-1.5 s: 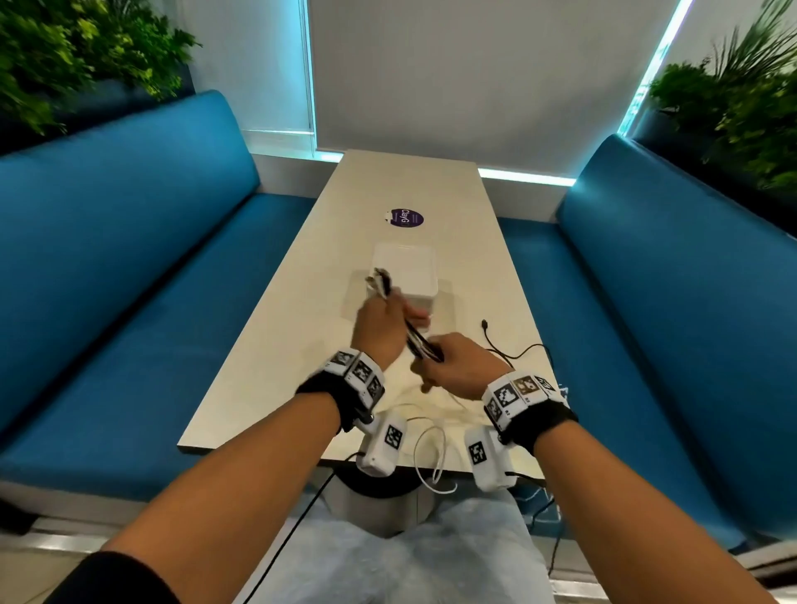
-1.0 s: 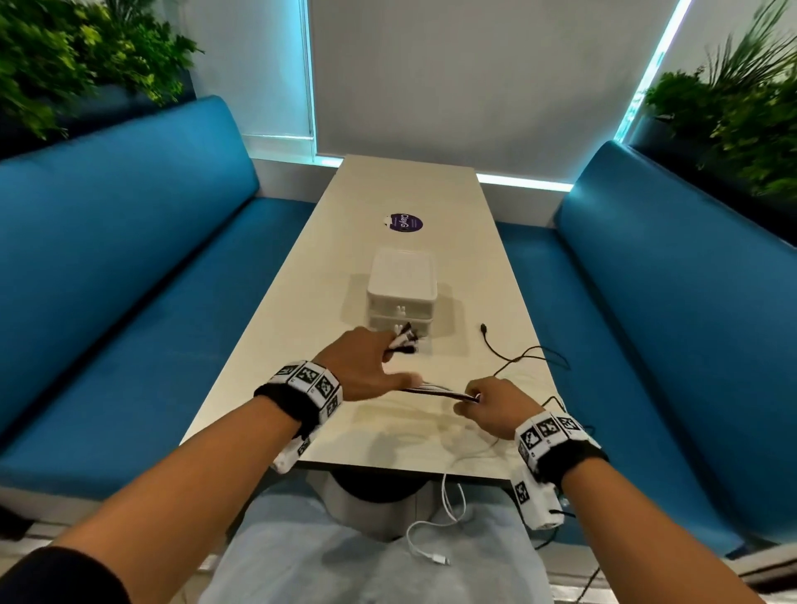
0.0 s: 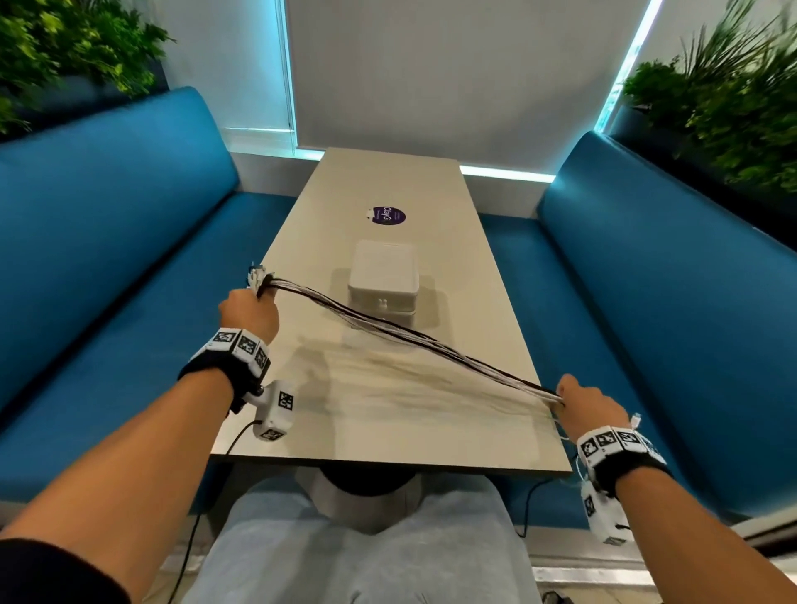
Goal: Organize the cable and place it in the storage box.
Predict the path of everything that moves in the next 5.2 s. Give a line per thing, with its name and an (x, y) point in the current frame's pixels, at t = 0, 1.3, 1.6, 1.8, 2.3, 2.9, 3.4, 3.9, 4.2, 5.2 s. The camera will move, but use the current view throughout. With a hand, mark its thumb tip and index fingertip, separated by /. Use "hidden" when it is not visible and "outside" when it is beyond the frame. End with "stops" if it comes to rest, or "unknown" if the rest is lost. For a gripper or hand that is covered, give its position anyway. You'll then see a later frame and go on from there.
bundle of black and white cables: (392, 330) (414, 338) (412, 339) (412, 343) (408, 356) (382, 368) (357, 355) (410, 327) (437, 344) (408, 359)
left hand: (268, 286)/(257, 310) (296, 273)/(290, 299) (294, 273)/(286, 299) (297, 275)/(292, 303) (353, 296)/(330, 312) (363, 303)/(357, 294) (336, 235)/(330, 255) (287, 214)/(292, 234) (305, 213)/(311, 233) (248, 198)/(258, 215)
right hand: (559, 403)/(569, 399) (597, 441)/(601, 449) (623, 490)/(642, 478) (598, 469)/(638, 481) (546, 366)/(567, 348) (355, 376)/(384, 303) (332, 358)/(351, 361) (483, 365)/(504, 378) (574, 409)/(586, 421) (572, 481)/(590, 489)

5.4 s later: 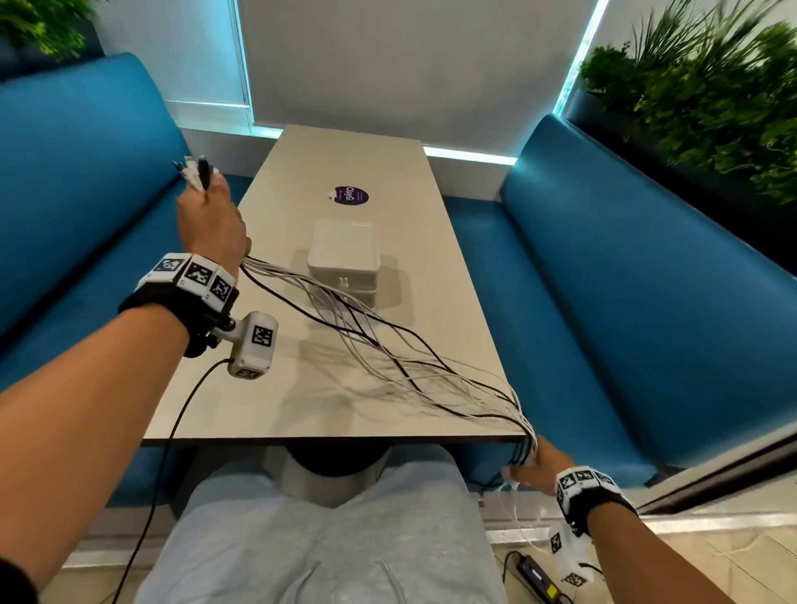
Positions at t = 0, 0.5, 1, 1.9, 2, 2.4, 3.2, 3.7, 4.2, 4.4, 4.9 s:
bundle of black and white cables: (374, 345) (373, 358) (311, 336) (321, 378) (325, 380) (339, 360) (345, 358) (347, 341) (333, 351) (336, 341) (318, 352)
left hand: (216, 172)/(226, 197) (276, 197)/(280, 225) (304, 220)/(306, 246) (302, 319)/(296, 328) (313, 337)/(302, 346) (346, 360)/(330, 372) (326, 372)/(327, 365) (322, 337)/(310, 333) (311, 343)/(293, 349) (317, 332)/(297, 341) (313, 342)/(306, 369)
right hand: (501, 474)/(522, 446) (470, 424)/(496, 351) (283, 351)/(291, 325) (337, 375)/(344, 397) (340, 375)/(349, 398) (345, 359)/(353, 376) (350, 362)/(352, 366) (352, 362)/(355, 372) (363, 389)/(363, 386) (353, 367)/(366, 370) (323, 388)/(334, 388)

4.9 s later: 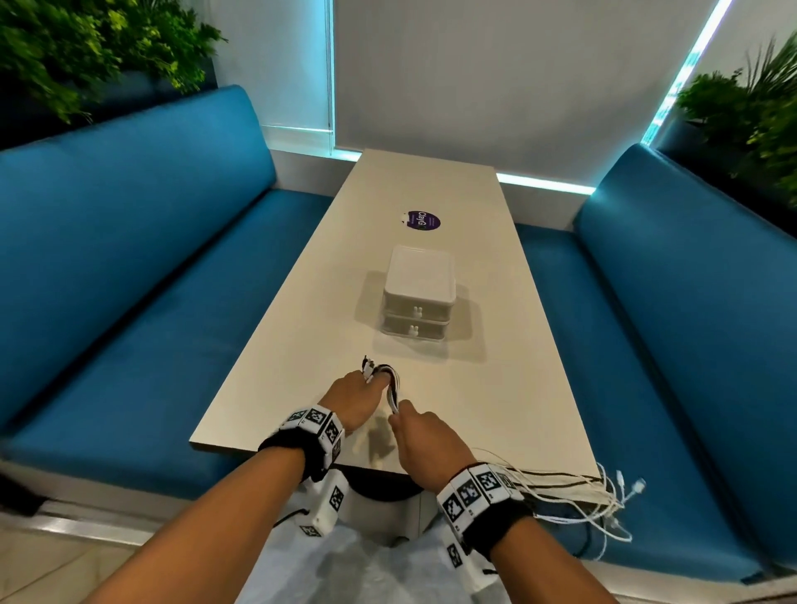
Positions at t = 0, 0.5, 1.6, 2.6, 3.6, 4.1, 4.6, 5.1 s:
bundle of black and white cables: (390, 381) (406, 384) (392, 418) (419, 406) (427, 393) (412, 396) (412, 391) (404, 368)
left hand: (386, 370)/(376, 397) (420, 382)/(410, 398) (419, 350)/(397, 382) (404, 425)/(406, 419) (411, 386)/(409, 379) (396, 393)/(385, 388) (408, 389)/(385, 392) (418, 375)/(393, 392)
right hand: (393, 421)/(403, 421) (407, 433)/(407, 426) (406, 451)/(422, 461) (431, 421)/(439, 428) (443, 415)/(447, 426) (435, 412)/(448, 421) (444, 409)/(453, 417) (431, 401)/(435, 413)

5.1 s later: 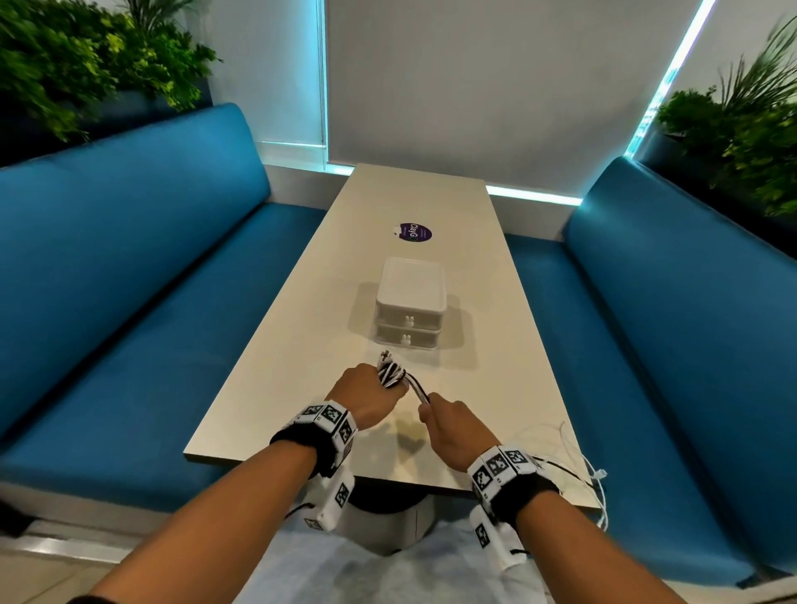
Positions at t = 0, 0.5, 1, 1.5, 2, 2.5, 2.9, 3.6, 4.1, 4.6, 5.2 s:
bundle of black and white cables: (396, 376) (395, 389) (380, 357) (355, 374) (383, 377) (390, 361) (384, 387) (413, 426) (413, 410) (411, 388) (412, 401)
left hand: (410, 383)/(386, 400) (426, 381)/(414, 409) (381, 326)/(395, 356) (349, 319)/(348, 333) (397, 328)/(392, 331) (406, 338)/(403, 350) (406, 386)/(381, 377) (404, 446)/(405, 425) (402, 427)/(403, 422) (399, 400)/(400, 398) (402, 410)/(401, 407)
right hand: (423, 408)/(428, 420) (405, 412)/(400, 416) (401, 408)/(406, 415) (441, 458)/(462, 472) (431, 473)/(448, 414) (387, 414)/(386, 411) (405, 459)/(423, 469) (414, 458)/(411, 447) (407, 429)/(417, 431) (413, 408)/(416, 416) (412, 416)/(415, 418)

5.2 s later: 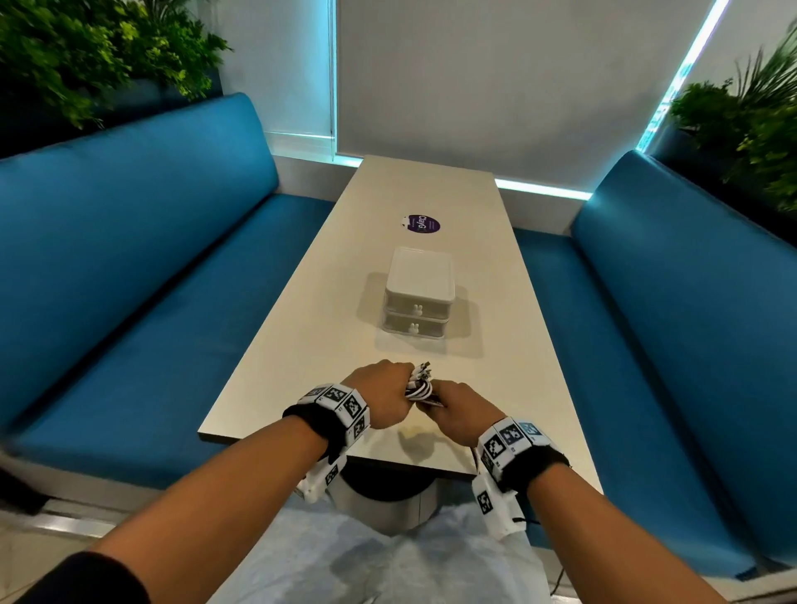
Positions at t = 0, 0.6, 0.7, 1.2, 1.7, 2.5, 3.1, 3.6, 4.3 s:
bundle of black and white cables: (420, 387) (407, 360) (406, 360) (384, 359) (385, 327) (402, 342) (415, 374) (400, 366) (397, 347)
left hand: (411, 395)/(409, 392) (429, 371)/(417, 367) (433, 370)/(420, 374) (393, 364)/(380, 367) (397, 328)/(388, 327) (414, 345)/(412, 348) (432, 406)/(430, 391) (409, 378)/(408, 384) (416, 353)/(409, 364)
right hand: (420, 401)/(422, 404) (434, 402)/(432, 418) (427, 407)/(425, 417) (455, 415)/(447, 409) (485, 423)/(474, 431) (421, 358)/(415, 362) (425, 368)/(408, 372) (382, 419)/(397, 369) (396, 408)/(390, 411)

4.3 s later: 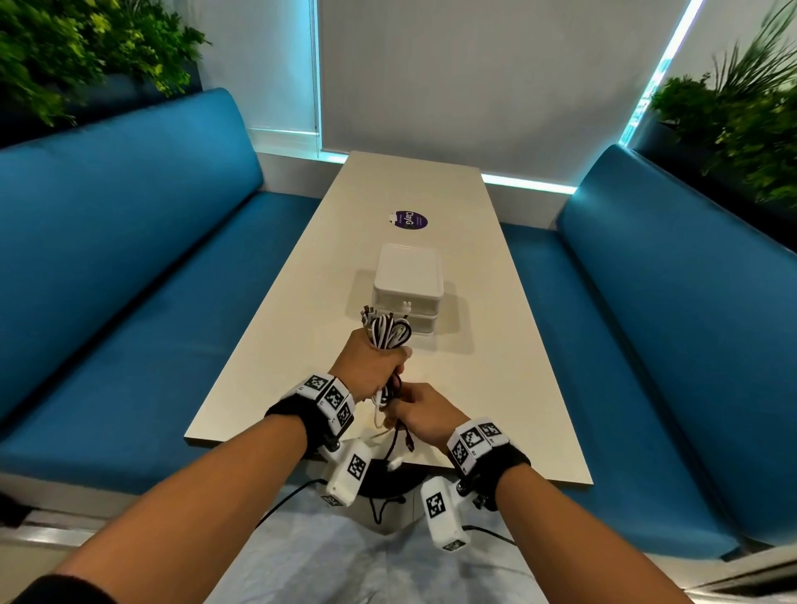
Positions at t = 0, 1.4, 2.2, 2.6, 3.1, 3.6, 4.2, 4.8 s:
bundle of black and white cables: (386, 345) (407, 392) (410, 390) (401, 381) (390, 366) (393, 383) (388, 369) (408, 376)
left hand: (405, 350)/(399, 361) (401, 421)/(400, 400) (410, 413)/(402, 401) (417, 392)/(392, 383) (401, 374)/(387, 375) (420, 403)/(411, 395) (392, 388)/(392, 378) (415, 392)/(407, 391)
right hand: (386, 406)/(380, 409) (418, 412)/(407, 414) (426, 402)/(411, 368) (411, 380)/(422, 340) (421, 404)/(420, 382) (420, 374)/(410, 390) (416, 400)/(406, 384) (381, 435)/(396, 445)

